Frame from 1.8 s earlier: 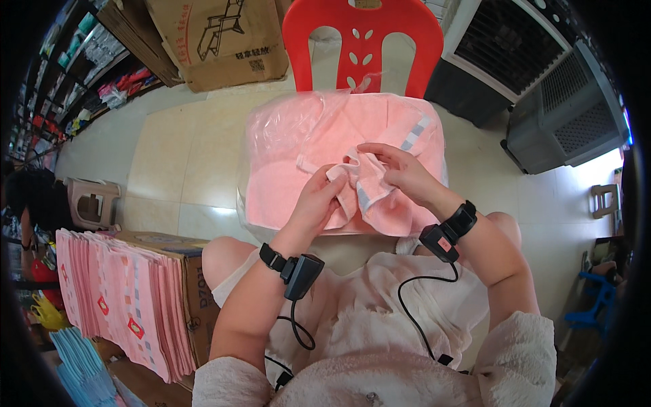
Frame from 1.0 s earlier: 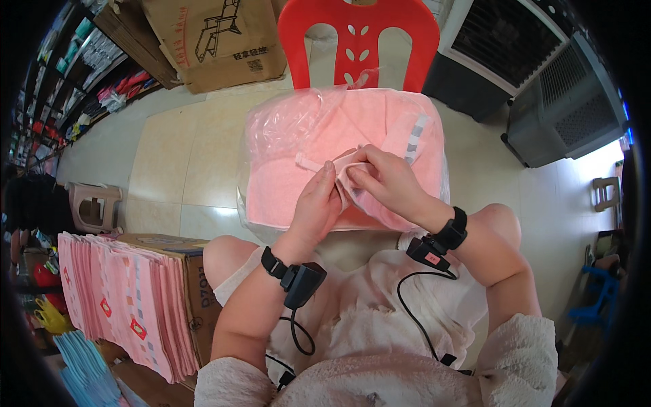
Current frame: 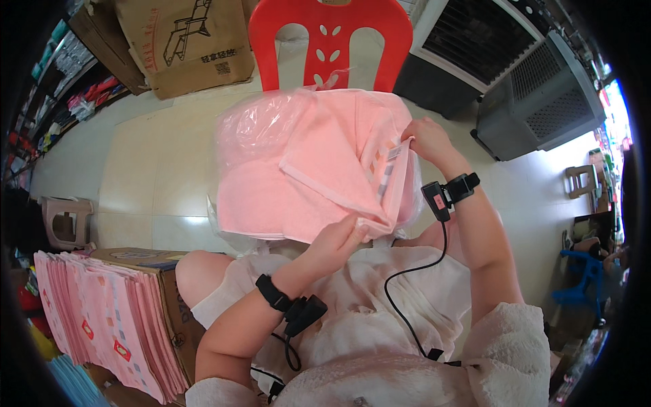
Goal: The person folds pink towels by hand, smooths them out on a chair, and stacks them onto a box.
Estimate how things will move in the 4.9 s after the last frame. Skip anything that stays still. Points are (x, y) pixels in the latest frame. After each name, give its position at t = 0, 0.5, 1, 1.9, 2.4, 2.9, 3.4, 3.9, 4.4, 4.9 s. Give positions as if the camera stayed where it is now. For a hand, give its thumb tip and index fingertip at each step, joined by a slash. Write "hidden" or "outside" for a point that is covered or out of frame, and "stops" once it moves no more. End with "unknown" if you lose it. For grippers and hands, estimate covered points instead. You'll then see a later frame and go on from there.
pink towel with checkered stripe and tag: (351, 163) (348, 164) (337, 174) (331, 167) (344, 136) (458, 93) (373, 50) (352, 166) (335, 173) (333, 169)
left hand: (365, 227)/(364, 226) (377, 235)/(371, 234) (378, 238)/(372, 237) (353, 230)/(353, 224) (239, 147)/(251, 146) outside outside (262, 204)/(262, 208) (276, 235)/(267, 238) (270, 206)/(259, 212)
right hand: (412, 139)/(405, 139) (402, 113)/(399, 106) (358, 137)/(351, 132) (353, 104)/(348, 98) (448, 78)/(444, 74) (563, 68)/(563, 65) (522, 59)/(521, 54) (426, 195)/(420, 192) (410, 216)/(402, 212) (383, 134)/(387, 140)

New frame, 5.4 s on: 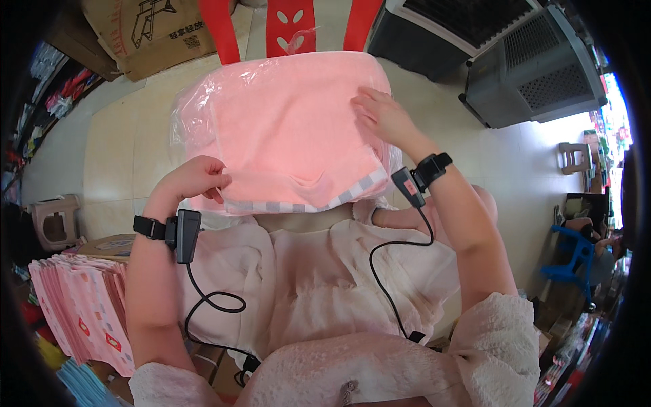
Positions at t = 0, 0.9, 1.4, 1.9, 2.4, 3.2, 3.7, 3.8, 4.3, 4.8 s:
pink towel with checkered stripe and tag: (295, 137) (298, 135) (300, 129) (302, 130) (299, 134) (308, 136) (298, 141) (298, 139) (296, 142) (301, 138)
left hand: (229, 179)/(218, 186) (224, 181)/(221, 182) (237, 196)/(241, 174) (233, 198)/(233, 183) (236, 197)/(227, 195) (231, 176)/(232, 172) (250, 152)/(255, 153) (249, 152)/(252, 156) (228, 219)/(224, 219) (245, 163)/(255, 154)
right hand: (365, 110)/(359, 103) (381, 169)/(377, 161) (387, 175)/(381, 164) (386, 172)/(379, 166) (388, 168)/(380, 164) (396, 147)/(399, 138) (352, 119)/(352, 121) (363, 121)/(363, 123) (389, 180)/(385, 179) (369, 131)/(372, 127)

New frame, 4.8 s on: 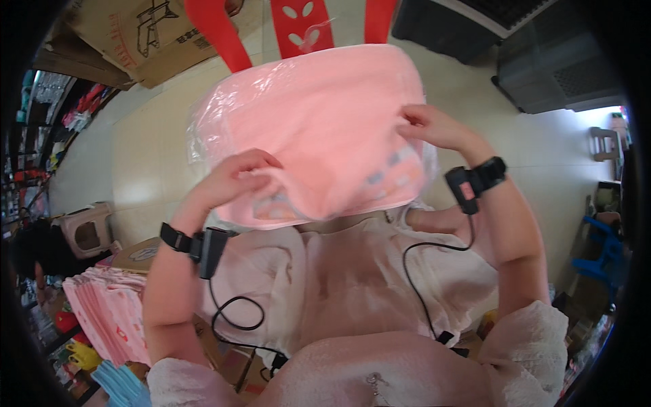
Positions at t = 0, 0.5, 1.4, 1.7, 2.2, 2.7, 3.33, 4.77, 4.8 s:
pink towel with checkered stripe and tag: (325, 148) (322, 142) (322, 140) (323, 138) (323, 136) (320, 139) (323, 137) stops
left hand: (267, 182)/(277, 169) (273, 137)/(276, 138) (231, 126)/(230, 132) (233, 121)/(232, 126) (232, 133)/(225, 132) (240, 124)/(232, 119) (250, 117)/(250, 107) (249, 124)/(241, 124) (248, 124)/(240, 124)
right hand: (400, 133)/(403, 127) (376, 98)/(375, 100) (396, 87)/(397, 86) (396, 82)/(398, 82) (404, 82)/(407, 80) (395, 78)/(394, 67) (383, 92)/(381, 79) (382, 82)/(385, 78) (382, 82)/(386, 79)

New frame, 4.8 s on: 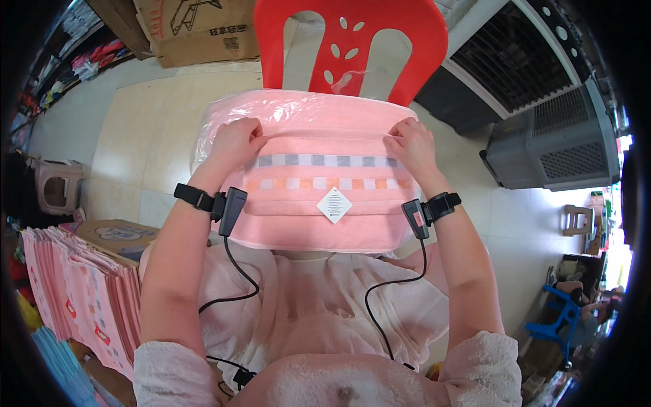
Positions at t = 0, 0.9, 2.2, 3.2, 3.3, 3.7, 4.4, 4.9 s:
pink towel with checkered stripe and tag: (328, 171) (326, 173) (332, 161) (320, 184) (322, 184) (318, 188) (311, 195) (302, 190)
left hand: (261, 142)/(253, 140) (253, 139)/(251, 133) (218, 130)/(215, 118) (246, 147)/(246, 143) (247, 148)/(247, 143) (250, 150)/(249, 145) (287, 160)/(279, 148) (219, 157)/(231, 101)
right hand: (391, 140)/(394, 137) (402, 138)/(400, 126) (457, 130)/(461, 124) (356, 189)/(352, 174) (339, 223)/(332, 209) (366, 161)/(368, 151) (348, 161)/(347, 126) (327, 137)/(308, 117)

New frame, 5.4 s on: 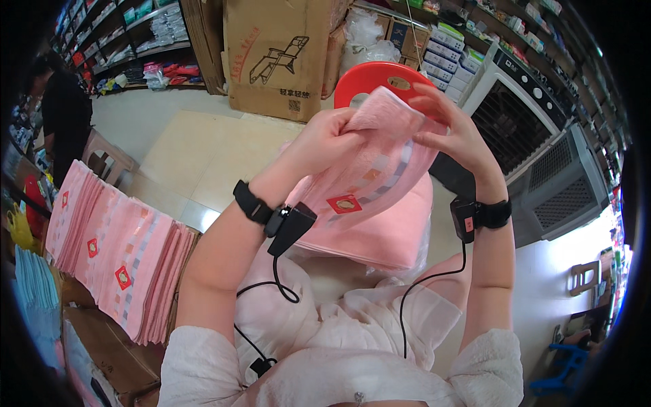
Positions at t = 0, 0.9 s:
pink towel with checkered stripe and tag: (368, 168) (271, 127)
left hand: (364, 135)/(373, 124) (209, 194)/(208, 177)
right hand: (418, 134)/(417, 93) outside

